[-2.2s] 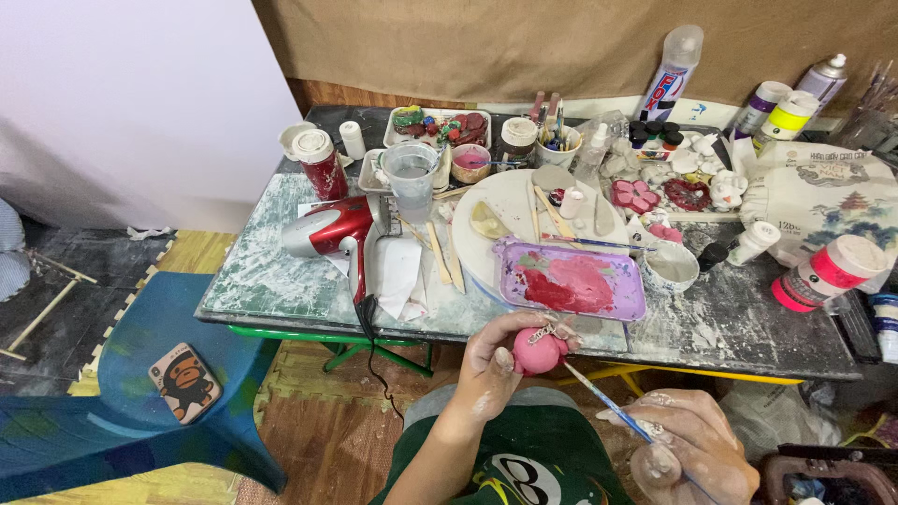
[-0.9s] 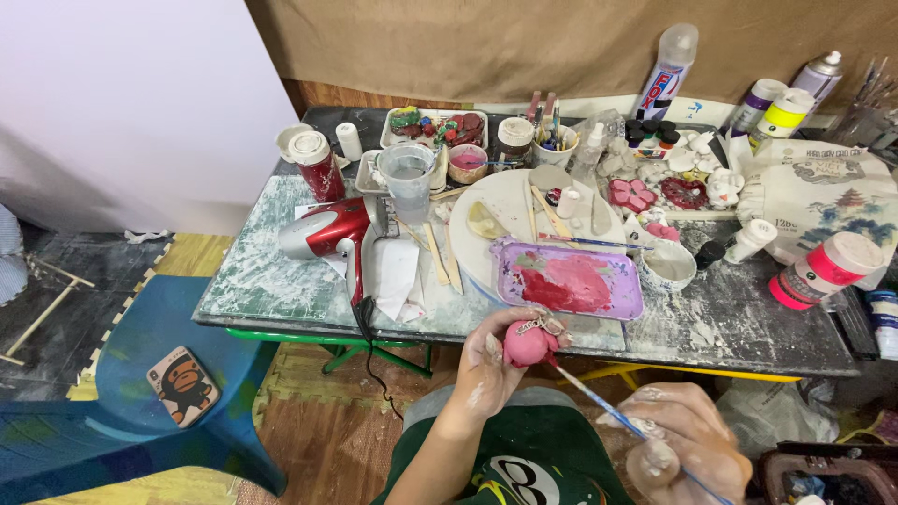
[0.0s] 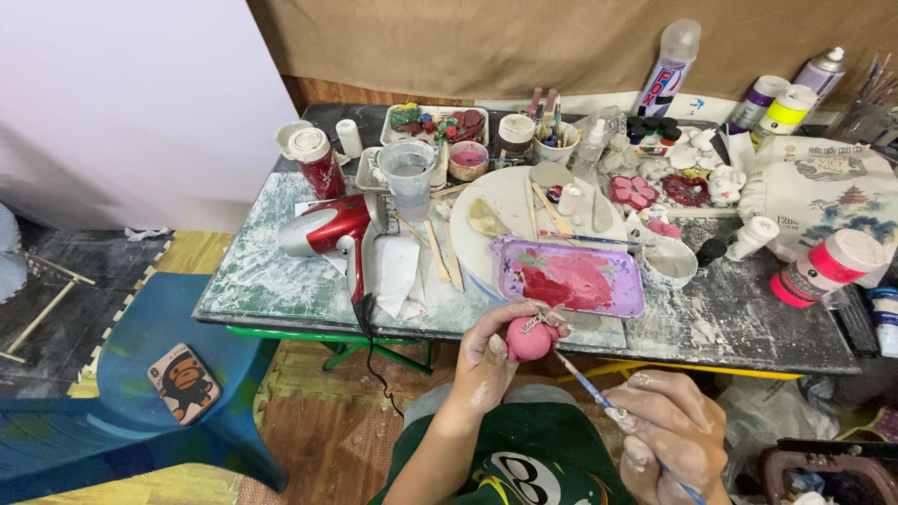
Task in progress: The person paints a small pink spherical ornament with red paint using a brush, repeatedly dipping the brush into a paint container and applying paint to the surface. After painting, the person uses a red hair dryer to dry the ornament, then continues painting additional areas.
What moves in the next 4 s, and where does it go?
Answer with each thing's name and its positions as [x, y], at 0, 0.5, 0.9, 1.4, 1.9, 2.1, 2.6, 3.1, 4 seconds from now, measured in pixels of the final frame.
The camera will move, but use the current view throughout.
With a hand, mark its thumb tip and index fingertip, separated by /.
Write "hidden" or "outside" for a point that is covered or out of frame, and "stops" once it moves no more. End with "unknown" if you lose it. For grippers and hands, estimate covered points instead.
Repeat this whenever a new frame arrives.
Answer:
small pink spherical ornament: [530, 338] [527, 338] [524, 336] [522, 334] [522, 333] [525, 335] [518, 331] [508, 323] [513, 307]
blue-handled paintbrush: [622, 418] [626, 417] [632, 418] [632, 418] [643, 415] [646, 424] [681, 420] [631, 423] [662, 407]
left hand: [497, 343]/[535, 310] [490, 341]/[532, 311] [487, 339]/[530, 309] [482, 335]/[528, 306] [483, 335]/[530, 307] [493, 340]/[531, 307] [482, 323]/[526, 301] [480, 310]/[528, 307] [480, 303]/[527, 283]
right hand: [624, 428]/[641, 422] [641, 444]/[652, 423] [641, 433]/[666, 424] [647, 438]/[661, 419] [661, 431]/[678, 418] [646, 424]/[655, 410] [709, 436]/[700, 410] [627, 430]/[653, 421] [675, 418]/[668, 395]

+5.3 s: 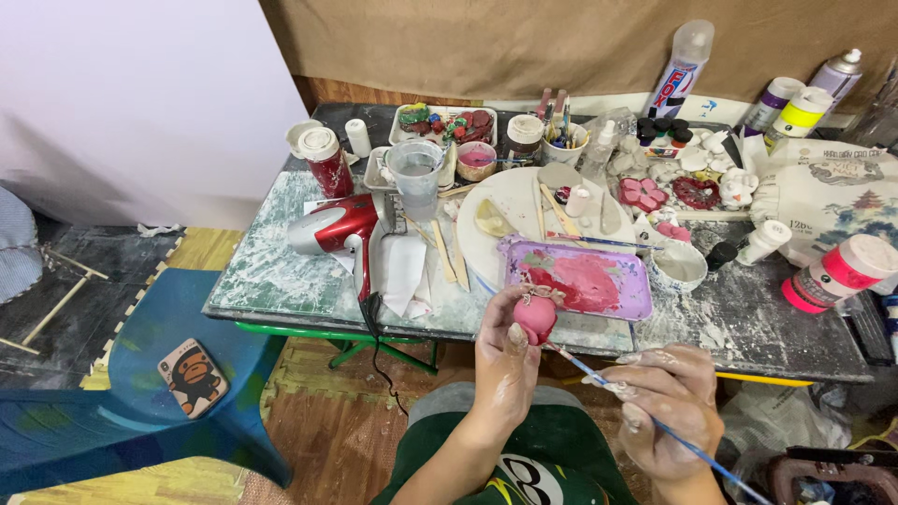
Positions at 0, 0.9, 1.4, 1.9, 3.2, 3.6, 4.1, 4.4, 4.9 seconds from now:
small pink spherical ornament: [535, 317] [535, 317] [534, 318] [533, 317] [539, 318] [539, 318] [537, 300] [537, 275] [530, 250]
blue-handled paintbrush: [652, 421] [666, 402] [665, 403] [661, 404] [666, 401] [671, 400] [663, 372] [648, 344] [621, 303]
left hand: [518, 328]/[520, 289] [519, 334]/[522, 287] [517, 338]/[524, 289] [514, 330]/[523, 289] [512, 328]/[534, 290] [515, 334]/[533, 290] [510, 298]/[535, 276] [506, 274]/[543, 262] [505, 248]/[539, 240]
right hand: [623, 397]/[640, 395] [638, 373]/[659, 373] [637, 374]/[651, 373] [632, 374]/[647, 376] [633, 370]/[643, 381] [635, 367]/[653, 375] [635, 343]/[649, 350] [627, 323]/[645, 322] [602, 281]/[608, 289]

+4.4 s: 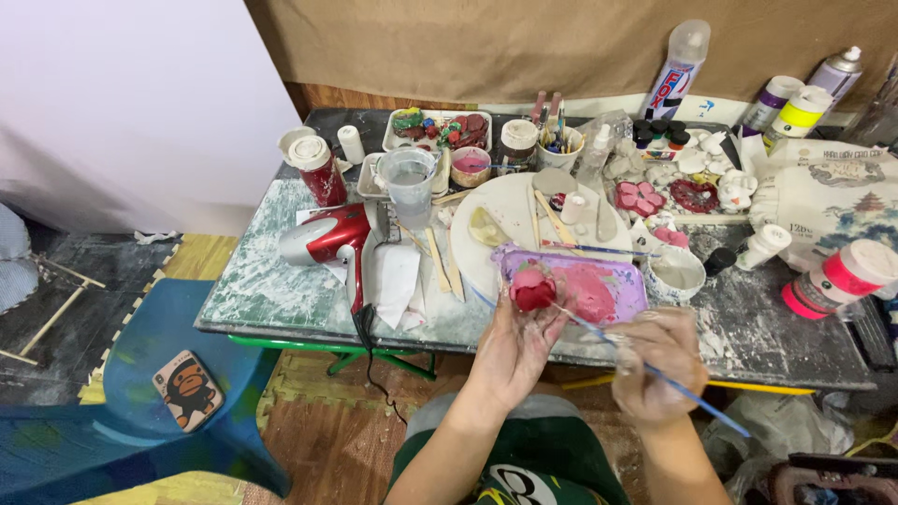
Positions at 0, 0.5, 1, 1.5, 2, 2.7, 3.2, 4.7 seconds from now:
small pink spherical ornament: [532, 289] [524, 263] [519, 256] [520, 252] [507, 261] [510, 269] [506, 260] [510, 279]
blue-handled paintbrush: [643, 365] [616, 319] [602, 300] [597, 291] [634, 296] [606, 311] [608, 312] [634, 337]
left hand: [500, 288]/[538, 276] [500, 261]/[534, 253] [493, 255]/[531, 243] [494, 252]/[526, 242] [491, 258]/[522, 249] [491, 267]/[520, 250] [500, 256]/[524, 236] [494, 275]/[503, 255]
right hand: [620, 344]/[640, 342] [596, 297]/[603, 305] [580, 282]/[594, 288] [575, 279]/[579, 277] [634, 289]/[650, 284] [591, 293]/[595, 299] [594, 300]/[606, 301] [629, 332]/[644, 331]

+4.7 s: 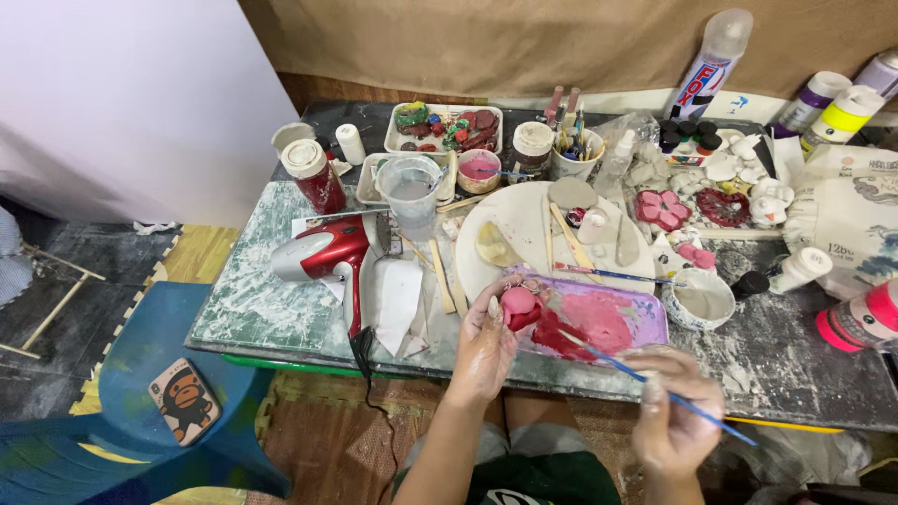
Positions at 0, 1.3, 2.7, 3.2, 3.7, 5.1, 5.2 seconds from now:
small pink spherical ornament: [519, 307] [482, 269] [489, 273] stops
blue-handled paintbrush: [652, 384] [488, 152] [493, 133] [483, 143] [483, 135] [500, 138] [501, 139]
left hand: [502, 303]/[512, 279] [463, 262]/[481, 249] stops
right hand: [647, 378]/[665, 379] [482, 152]/[491, 146] [489, 133]/[496, 133] [473, 143]/[484, 148] [475, 132]/[485, 125] [495, 143]/[501, 134] [497, 143]/[504, 134]

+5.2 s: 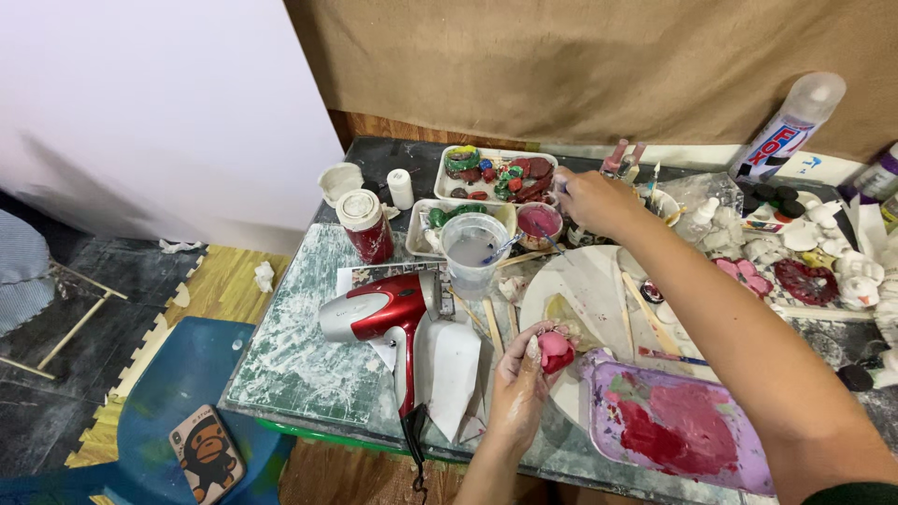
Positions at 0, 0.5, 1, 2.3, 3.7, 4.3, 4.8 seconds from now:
small pink spherical ornament: [554, 351] [558, 352] [557, 352] [550, 358] [518, 383] [481, 387] [389, 400]
blue-handled paintbrush: [563, 194] [561, 191] [560, 195] [602, 202] [698, 316] [688, 342] [688, 342]
left hand: [534, 342]/[551, 325] [536, 342]/[554, 327] [536, 344]/[553, 327] [526, 348]/[547, 333] [491, 385]/[518, 359] [448, 390]/[479, 359] [357, 418]/[379, 374]
right hand: [559, 198]/[565, 188] [553, 197]/[564, 187] [551, 198]/[559, 190] [595, 199]/[599, 190] [738, 326]/[734, 318] [741, 332]/[737, 314] [506, 400]/[499, 361]

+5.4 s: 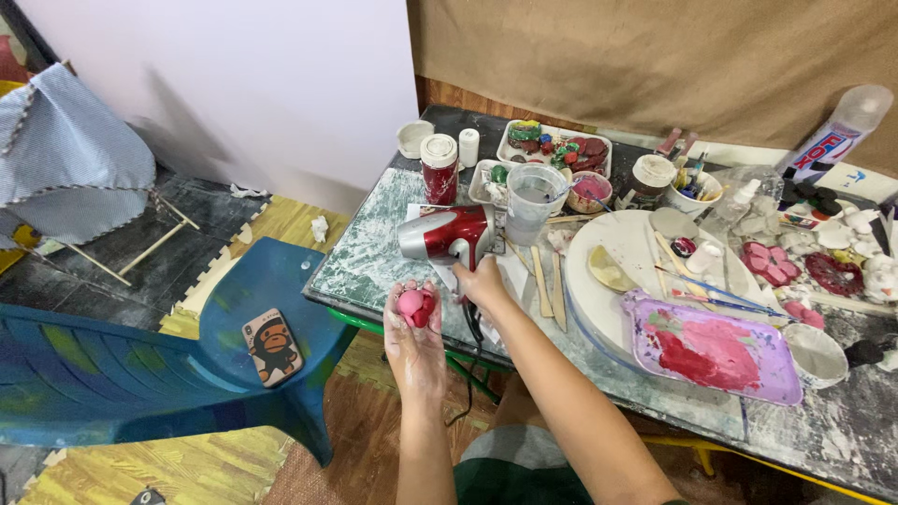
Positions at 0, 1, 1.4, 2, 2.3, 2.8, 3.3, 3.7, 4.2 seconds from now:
small pink spherical ornament: [415, 306] [603, 296] [629, 297] [639, 295] [644, 294] [643, 304] [636, 303] stops
red and silver hair dryer: [449, 234] outside outside [874, 325] [829, 323] [840, 333] [825, 326] [823, 327] [815, 344]
left hand: [394, 318]/[399, 285] [581, 295]/[595, 270] [615, 298]/[613, 274] [624, 292]/[629, 270] [636, 292]/[635, 268] [634, 301]/[638, 278] [627, 296]/[634, 277] [625, 297]/[631, 279] [620, 300]/[623, 278]
right hand: [452, 268]/[465, 264] [791, 372]/[788, 367] [806, 392]/[788, 386] [793, 392]/[869, 377] [784, 388]/[849, 396] [800, 393]/[873, 379] [799, 394]/[884, 377] [793, 394]/[872, 382] [798, 397]/[873, 384]

